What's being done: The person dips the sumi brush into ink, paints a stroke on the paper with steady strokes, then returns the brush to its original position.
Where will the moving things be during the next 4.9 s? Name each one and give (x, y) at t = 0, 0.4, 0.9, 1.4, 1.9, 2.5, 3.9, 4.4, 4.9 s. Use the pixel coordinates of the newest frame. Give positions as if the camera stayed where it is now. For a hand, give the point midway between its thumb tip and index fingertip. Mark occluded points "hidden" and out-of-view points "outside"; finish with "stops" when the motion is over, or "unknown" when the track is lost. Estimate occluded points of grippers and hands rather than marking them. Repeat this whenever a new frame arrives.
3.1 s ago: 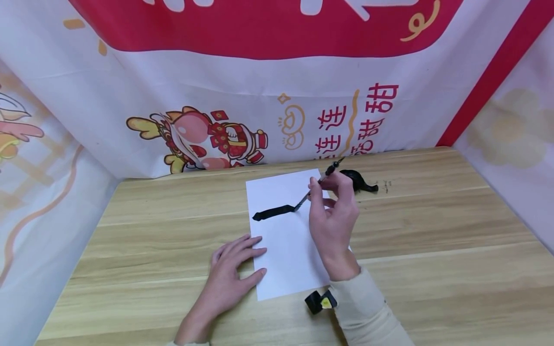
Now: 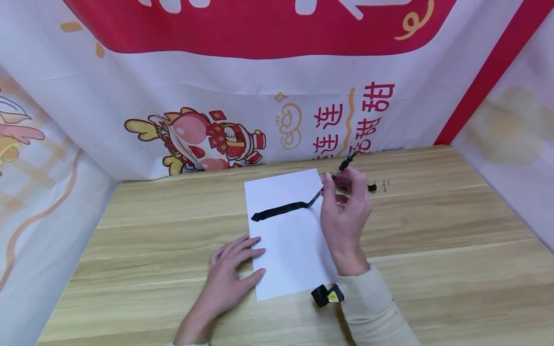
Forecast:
dark sumi brush: (332, 181) (332, 181) (334, 180) (334, 179) (334, 178) (336, 178) (355, 174) (369, 167) (386, 160)
right hand: (328, 171) (329, 171) (330, 171) (331, 170) (332, 170) (333, 169) (355, 165) (375, 154) (390, 143)

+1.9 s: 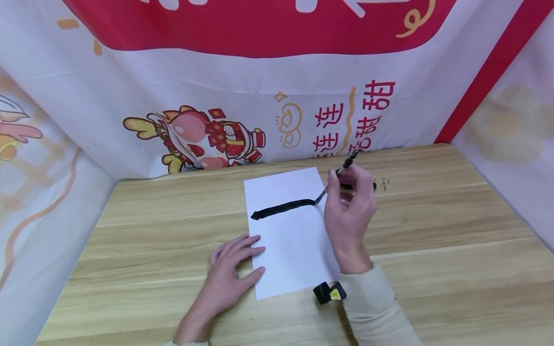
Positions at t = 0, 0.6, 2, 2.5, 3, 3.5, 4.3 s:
dark sumi brush: (334, 178) (336, 178) (355, 174) (369, 167) (386, 160) (394, 160) (398, 167)
right hand: (333, 169) (333, 169) (355, 164) (376, 154) (391, 143) (398, 137) (400, 137)

